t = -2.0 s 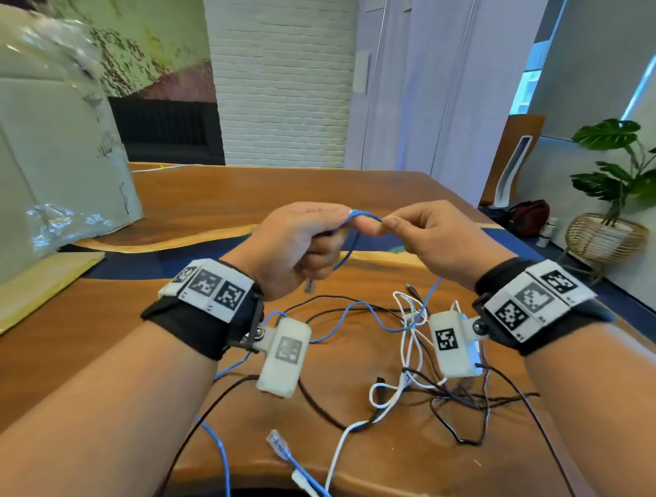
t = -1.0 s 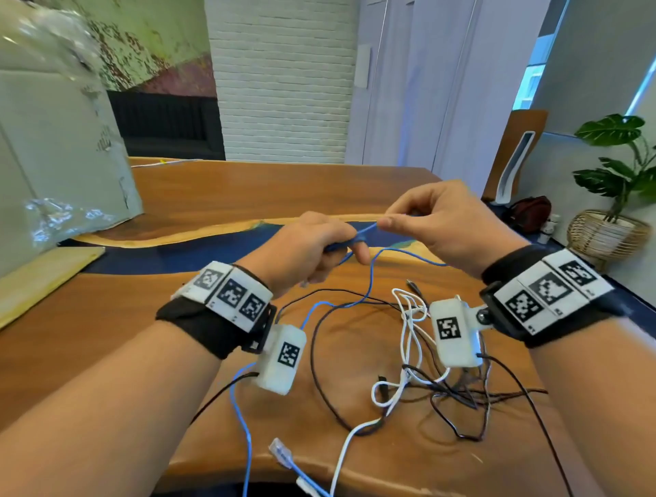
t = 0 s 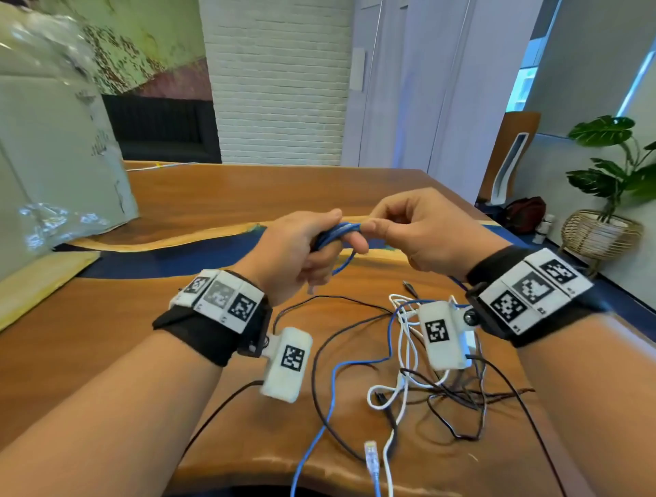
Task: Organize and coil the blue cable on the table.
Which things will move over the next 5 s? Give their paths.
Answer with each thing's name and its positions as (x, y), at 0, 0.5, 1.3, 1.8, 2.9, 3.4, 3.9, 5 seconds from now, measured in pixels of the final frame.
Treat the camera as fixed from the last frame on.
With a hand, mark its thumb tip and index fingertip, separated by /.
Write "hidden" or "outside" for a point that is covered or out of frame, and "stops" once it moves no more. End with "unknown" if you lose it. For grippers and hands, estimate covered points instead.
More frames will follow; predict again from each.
blue network cable: (336, 235) (329, 203) (354, 211) (349, 219) (341, 250) (352, 237) (354, 233) (346, 233)
left hand: (337, 212)/(363, 252) (314, 174)/(336, 164) (328, 184)/(366, 193) (351, 225)/(358, 238) (335, 245)/(342, 265) (335, 215)/(351, 234) (335, 196)/(329, 234) (326, 177)/(317, 234)
right hand: (363, 222)/(370, 237) (335, 250)/(337, 266) (364, 214)/(347, 227) (360, 233)/(370, 255) (377, 227)/(378, 236) (373, 230)/(355, 235) (367, 216)/(340, 233) (362, 256)/(361, 264)

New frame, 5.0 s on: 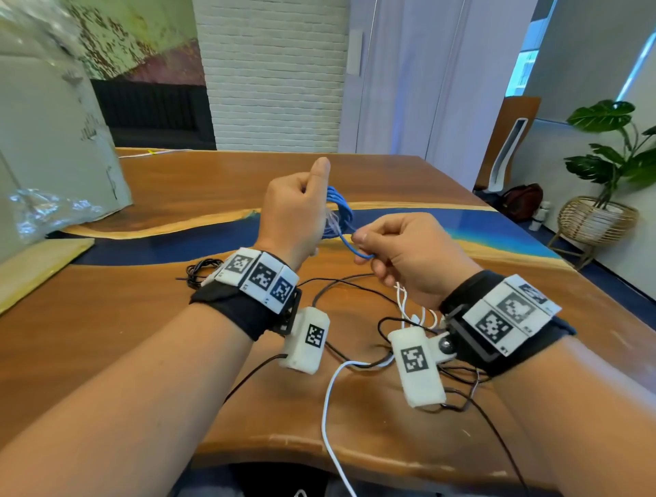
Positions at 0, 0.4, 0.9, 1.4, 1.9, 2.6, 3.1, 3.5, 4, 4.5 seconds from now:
blue network cable: (341, 215) (339, 221) (359, 208) (353, 199) (360, 210) (367, 220) (354, 204) (350, 205) (350, 207) (350, 214)
left hand: (321, 158)/(312, 215) (330, 185)/(312, 204) (334, 173)/(328, 203) (325, 161)/(318, 195) (352, 174)/(346, 214) (361, 193)/(358, 215) (350, 180)/(335, 210) (338, 174)/(328, 208) (343, 178)/(339, 210) (332, 202)/(335, 212)
right hand: (357, 238)/(356, 247) (375, 239)/(375, 243) (373, 226)/(353, 209) (347, 213)/(339, 216) (372, 205)/(369, 198) (373, 209)/(361, 197) (374, 217)/(390, 204) (370, 225)/(381, 217) (372, 221)/(381, 212) (367, 226)/(377, 219)

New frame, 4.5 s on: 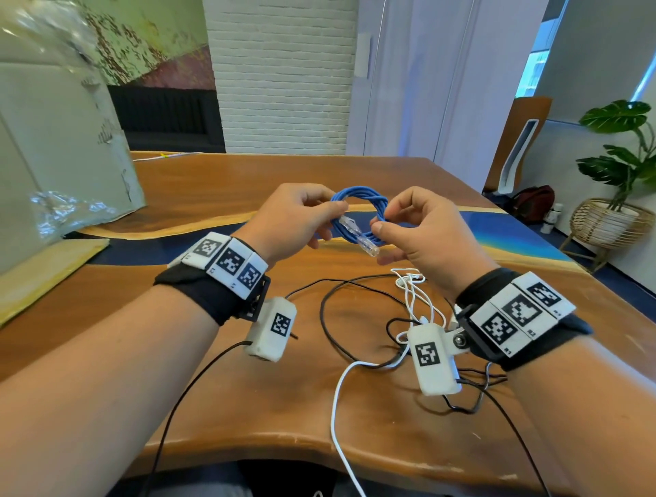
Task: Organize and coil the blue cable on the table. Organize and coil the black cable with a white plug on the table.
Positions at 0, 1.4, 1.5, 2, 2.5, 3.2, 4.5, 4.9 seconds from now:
blue network cable: (360, 215) (191, 295) (205, 296) stops
black cable with white plug: (326, 328) (326, 328) (326, 328) (326, 328) (398, 361) (370, 184) (412, 145) (335, 114)
white cable: (412, 302) (412, 302) (412, 302) (412, 302) (412, 302) (451, 300) (422, 310) (422, 310)
left hand: (343, 203)/(345, 213) (189, 281)/(184, 280) (194, 267)/(193, 263) (351, 283)/(354, 284) (392, 363)/(395, 361) (323, 144)/(331, 177) (425, 180)/(420, 202) (352, 121)/(364, 144)
right hand: (376, 227)/(387, 220) (444, 311)/(461, 308) (435, 301)/(448, 287) (419, 298)/(393, 290) (420, 320)/(394, 310) (468, 276)/(469, 281) (422, 79)/(424, 74) (399, 273)/(401, 287)

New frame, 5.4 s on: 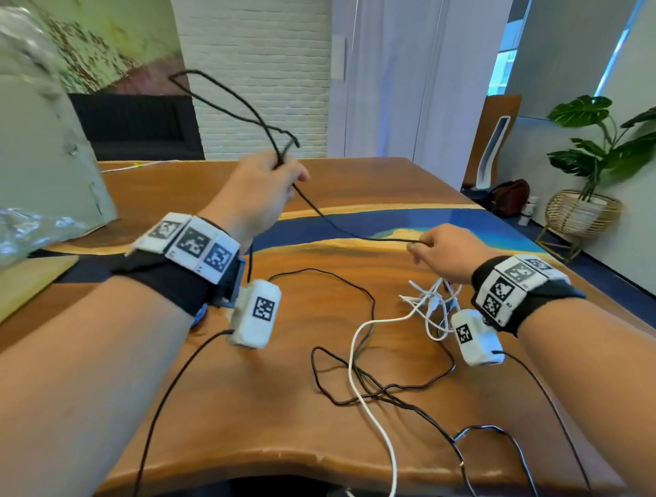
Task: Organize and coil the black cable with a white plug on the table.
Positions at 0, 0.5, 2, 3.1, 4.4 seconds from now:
black cable with white plug: (275, 146) (305, 219) (296, 221) (326, 181) (337, 226)
left hand: (297, 160)/(305, 180) (269, 184)/(293, 176) (287, 167)/(312, 158) (320, 188)/(338, 189) (331, 212)/(345, 249)
right hand: (410, 242)/(417, 265) (489, 217)/(475, 202) (309, 268)/(310, 287) (311, 252)/(317, 271) (348, 211)/(353, 221)

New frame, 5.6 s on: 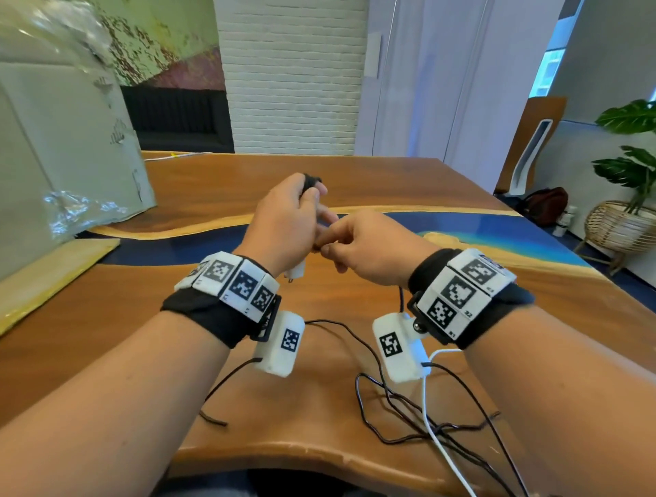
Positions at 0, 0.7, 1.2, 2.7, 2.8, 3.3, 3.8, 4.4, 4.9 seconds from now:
black cable with white plug: (311, 187) (359, 244) (371, 236) (370, 210) (366, 207) (363, 200) (366, 189) (367, 186) (375, 184)
left hand: (310, 188)/(325, 195) (361, 219)/(367, 266) (360, 200)/(362, 224) (360, 172)/(362, 199) (353, 168)/(357, 194) (339, 155)/(352, 178) (343, 141)/(353, 168) (338, 149)/(352, 173) (349, 147)/(362, 167)
right hand: (325, 243)/(312, 253) (375, 216)/(370, 225) (387, 202)/(388, 231) (377, 210)/(387, 198) (384, 203)/(384, 188) (390, 204)/(380, 202) (380, 199)/(363, 194) (367, 188)/(361, 190) (378, 186)/(384, 180)

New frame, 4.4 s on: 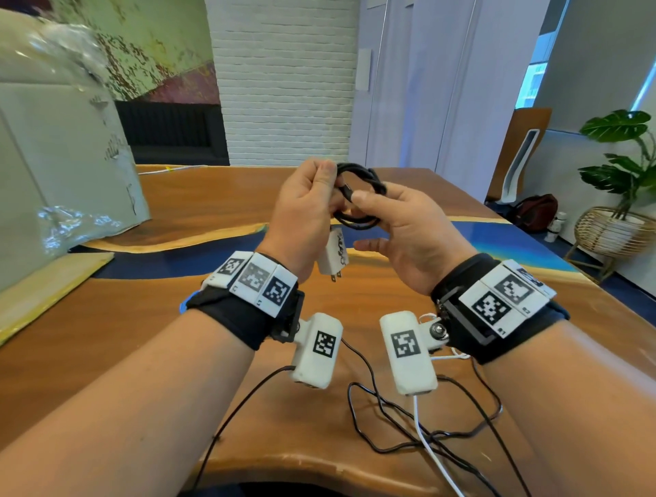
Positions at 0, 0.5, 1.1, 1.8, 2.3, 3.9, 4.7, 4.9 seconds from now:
black cable with white plug: (355, 199) (362, 197) (358, 202) (352, 204) (339, 217) hidden hidden (285, 280)
left hand: (326, 164)/(340, 186) (336, 162)/(349, 181) (334, 161)/(349, 182) (326, 160)/(343, 183) (314, 176)/(327, 198) unknown
right hand: (354, 201)/(348, 203) (365, 198)/(371, 193) (352, 214)/(357, 209) (346, 207)/(355, 209) (330, 252)/(338, 218) unknown

